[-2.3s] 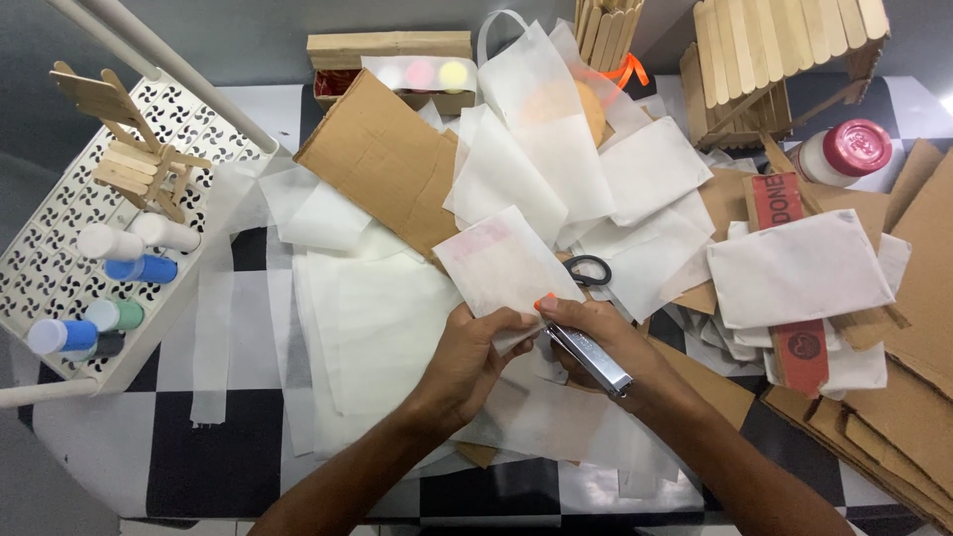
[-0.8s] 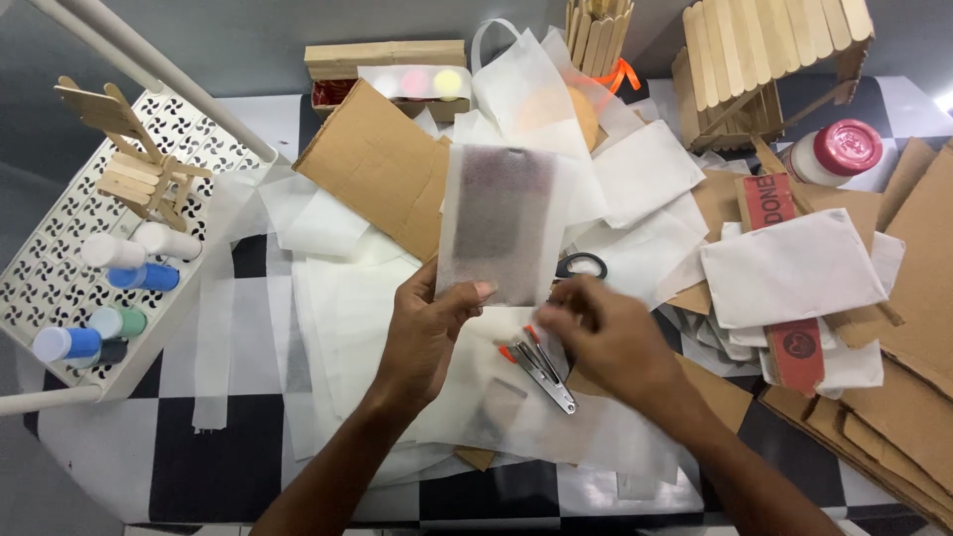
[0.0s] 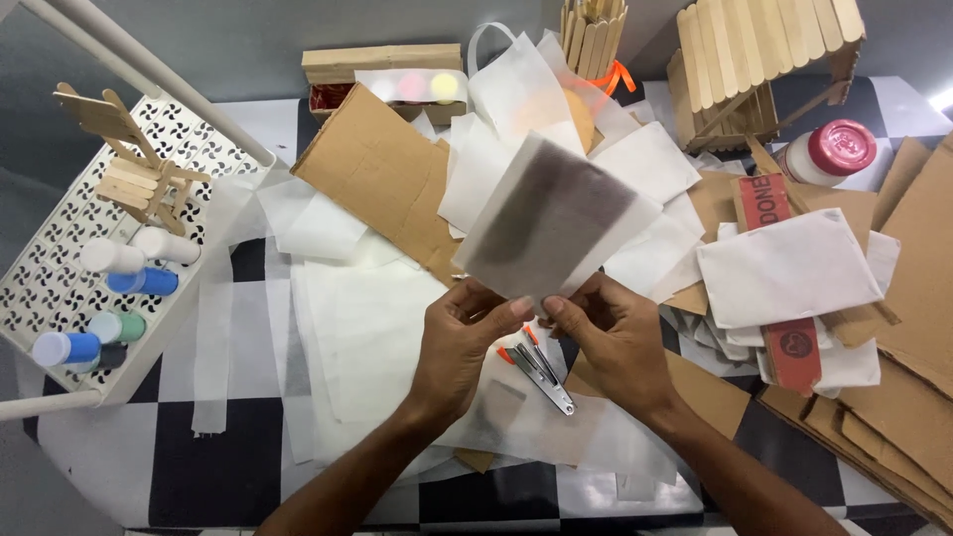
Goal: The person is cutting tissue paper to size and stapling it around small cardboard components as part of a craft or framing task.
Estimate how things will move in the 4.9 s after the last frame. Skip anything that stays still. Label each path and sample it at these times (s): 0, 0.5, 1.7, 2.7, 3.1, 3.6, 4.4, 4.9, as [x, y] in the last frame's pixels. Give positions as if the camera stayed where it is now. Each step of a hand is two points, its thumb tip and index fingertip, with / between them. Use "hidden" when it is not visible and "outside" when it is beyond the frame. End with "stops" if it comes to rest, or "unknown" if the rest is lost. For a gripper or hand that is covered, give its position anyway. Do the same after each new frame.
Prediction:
tissue-wrapped cardboard piece: [548, 223] [538, 223] [555, 235] [551, 236] [559, 237] [581, 228] [581, 230] [571, 234]
left hand: [529, 305]/[514, 280] [525, 302]/[512, 270] [532, 308]/[525, 291] [524, 312]/[515, 286] [541, 311]/[530, 285] [532, 316]/[528, 309] [531, 308]/[512, 278] [528, 312]/[501, 278]
right hand: [550, 302]/[549, 300] [536, 314]/[533, 320] [548, 315]/[551, 302] [553, 292]/[549, 287] [554, 294]/[555, 294] [569, 282]/[565, 282] [561, 287]/[557, 281] [554, 292]/[553, 288]

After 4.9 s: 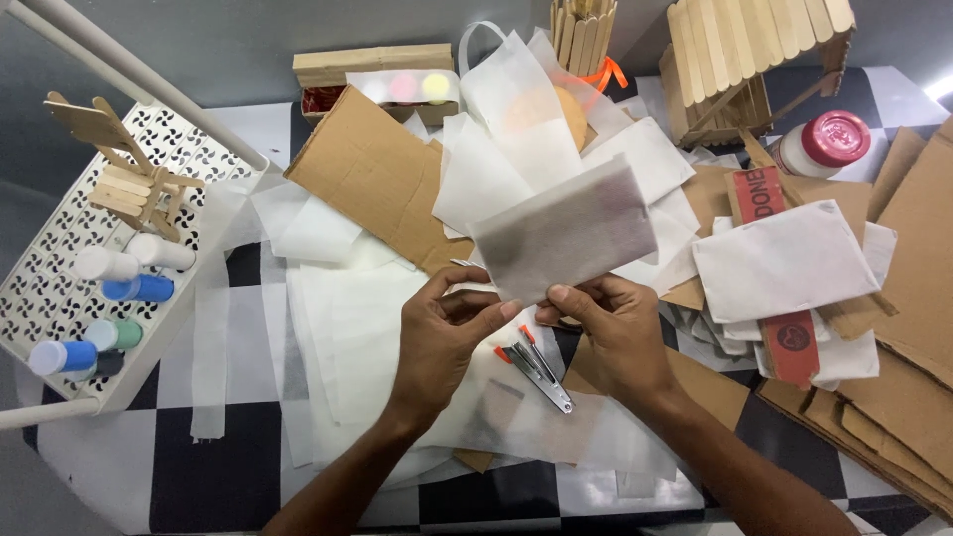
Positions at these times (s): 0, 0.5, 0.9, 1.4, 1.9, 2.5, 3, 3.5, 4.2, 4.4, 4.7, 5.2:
tissue-wrapped cardboard piece: [564, 231] [536, 256] [469, 204] [483, 214] [480, 217] [498, 227] [496, 238] [501, 245] [509, 257] stops
metal stapler with orange tips: [536, 372] [536, 372] [527, 359] [546, 351] [543, 342] [550, 353] [551, 354] [556, 347] [572, 335] stops
left hand: [523, 311]/[496, 276] [529, 345]/[510, 286] [479, 293]/[468, 259] [503, 296]/[475, 258] [509, 298]/[480, 260] [517, 306]/[493, 279] [507, 301]/[495, 292] [510, 304]/[498, 295] [513, 305]/[509, 301] stops
right hand: [549, 290]/[548, 285] [549, 305]/[545, 303] [519, 384]/[543, 342] [543, 341]/[520, 328] [532, 316]/[516, 312] [532, 327]/[517, 321] [531, 319]/[517, 324] [531, 313]/[523, 332] [540, 292]/[537, 332] [544, 292]/[534, 332] [539, 290]/[533, 329] [537, 295]/[530, 328]

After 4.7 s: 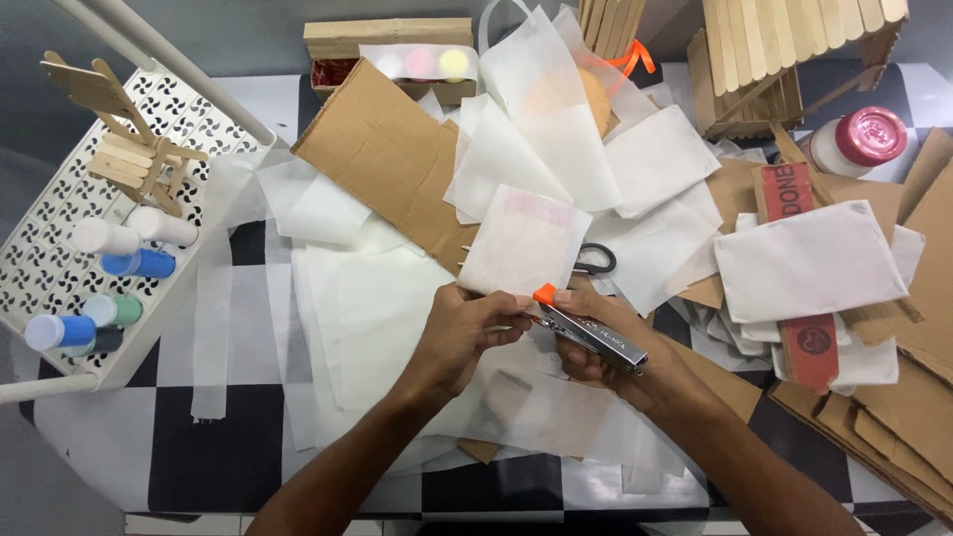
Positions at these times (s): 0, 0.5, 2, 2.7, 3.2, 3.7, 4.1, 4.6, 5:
tissue-wrapped cardboard piece: [524, 247] [524, 247] [500, 204] [554, 231] [547, 239] [548, 237] [556, 237] [547, 236] [529, 232]
metal stapler with orange tips: [590, 331] [585, 331] [602, 289] [626, 289] [621, 292] [630, 296] [625, 303] [631, 299] [624, 294]
left hand: [527, 300]/[518, 293] [530, 299]/[519, 293] [510, 278]/[496, 246] [533, 292]/[520, 251] [556, 303]/[539, 266] [550, 308]/[533, 270] [537, 289]/[511, 256] [547, 288]/[524, 258] [530, 285]/[511, 262]
right hand: [556, 283]/[546, 323] [553, 288]/[544, 321] [614, 259]/[579, 249] [576, 272]/[601, 255] [565, 283]/[599, 267] [578, 284]/[606, 259] [566, 289]/[594, 265] [580, 278]/[608, 265] [574, 283]/[601, 269]

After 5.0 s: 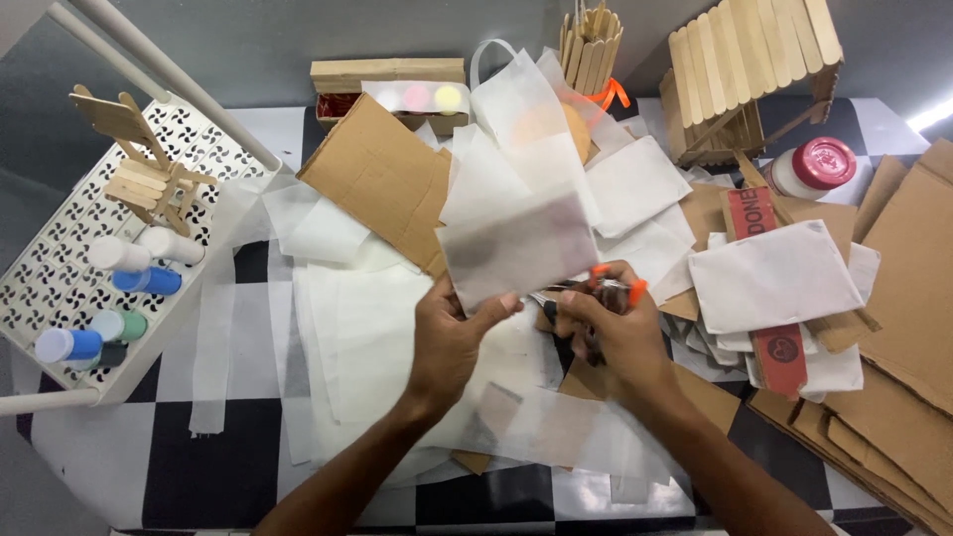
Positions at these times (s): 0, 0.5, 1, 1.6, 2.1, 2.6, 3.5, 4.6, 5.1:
tissue-wrapped cardboard piece: [518, 247] [527, 264] [507, 258] [512, 263] [522, 267] [522, 267] [492, 231] [442, 209] [482, 225]
metal stapler with orange tips: [608, 305] [577, 331] [557, 348] [569, 339] [570, 342] [572, 341] [610, 284] [544, 322] [537, 343]
left hand: [519, 296]/[501, 275] [533, 305]/[512, 279] [518, 298]/[497, 270] [523, 299]/[503, 277] [530, 308]/[508, 287] [530, 309]/[510, 286] [475, 279]/[470, 268] [467, 258]/[458, 239] [488, 275]/[483, 252]
right hand: [561, 296]/[586, 283] [557, 283]/[548, 309] [544, 279]/[535, 324] [553, 283]/[542, 316] [545, 298]/[550, 319] [541, 298]/[545, 320] [614, 256]/[590, 256] [523, 340]/[533, 290] [546, 306]/[535, 282]

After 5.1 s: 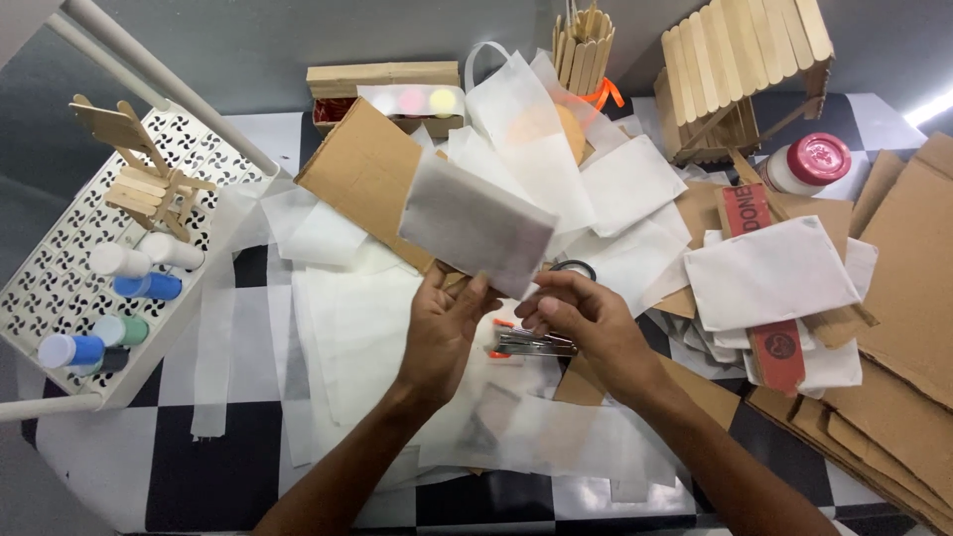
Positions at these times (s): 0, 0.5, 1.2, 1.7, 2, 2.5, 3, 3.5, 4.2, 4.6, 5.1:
tissue-wrapped cardboard piece: [476, 226] [512, 246] [496, 251] [493, 252] [491, 247] [490, 252] [441, 238] [460, 249] [475, 260] stops
metal stapler with orange tips: [533, 342] [533, 342] [533, 342] [533, 342] [533, 342] [533, 342] [513, 340] [547, 352] [558, 340] stops
left hand: [483, 276]/[478, 253] [519, 295]/[511, 268] [524, 296]/[511, 258] [524, 304]/[515, 269] [525, 301]/[510, 269] [530, 302]/[515, 272] [481, 289]/[467, 264] [505, 297]/[488, 276] [525, 297]/[500, 281] [531, 297]/[507, 283] [518, 304]/[501, 294]
right hand: [541, 306]/[531, 282] [538, 316]/[550, 277] [541, 311]/[563, 286] [529, 317]/[546, 275] [532, 312]/[560, 266] [533, 312]/[559, 268] [510, 367]/[511, 323] [540, 321]/[520, 314] [532, 303]/[515, 315] [528, 302]/[517, 318] [523, 307]/[514, 320]

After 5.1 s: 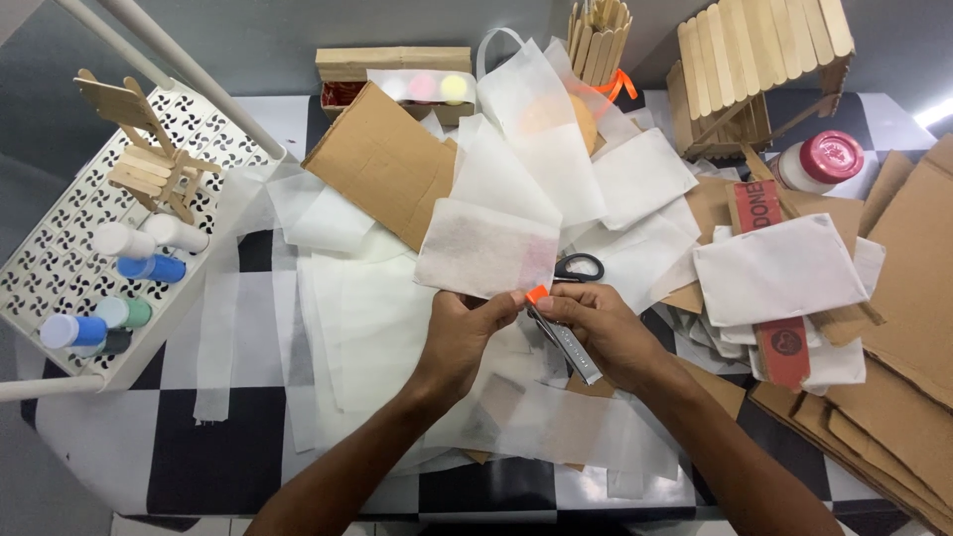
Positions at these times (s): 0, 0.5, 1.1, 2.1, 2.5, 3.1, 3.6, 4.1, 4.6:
tissue-wrapped cardboard piece: [487, 250] [486, 248] [487, 249] [496, 269] [490, 264] [479, 253] [491, 266] stops
metal stapler with orange tips: [564, 335] [562, 331] [565, 332] [579, 317] [584, 322] [574, 336] stops
right hand: [531, 298]/[521, 311] [533, 291]/[530, 317] [534, 292]/[540, 321] [540, 275]/[541, 326] [550, 281]/[550, 335] [538, 286]/[547, 325] [533, 284]/[540, 320] [536, 288]/[546, 319] [539, 290]/[547, 319]

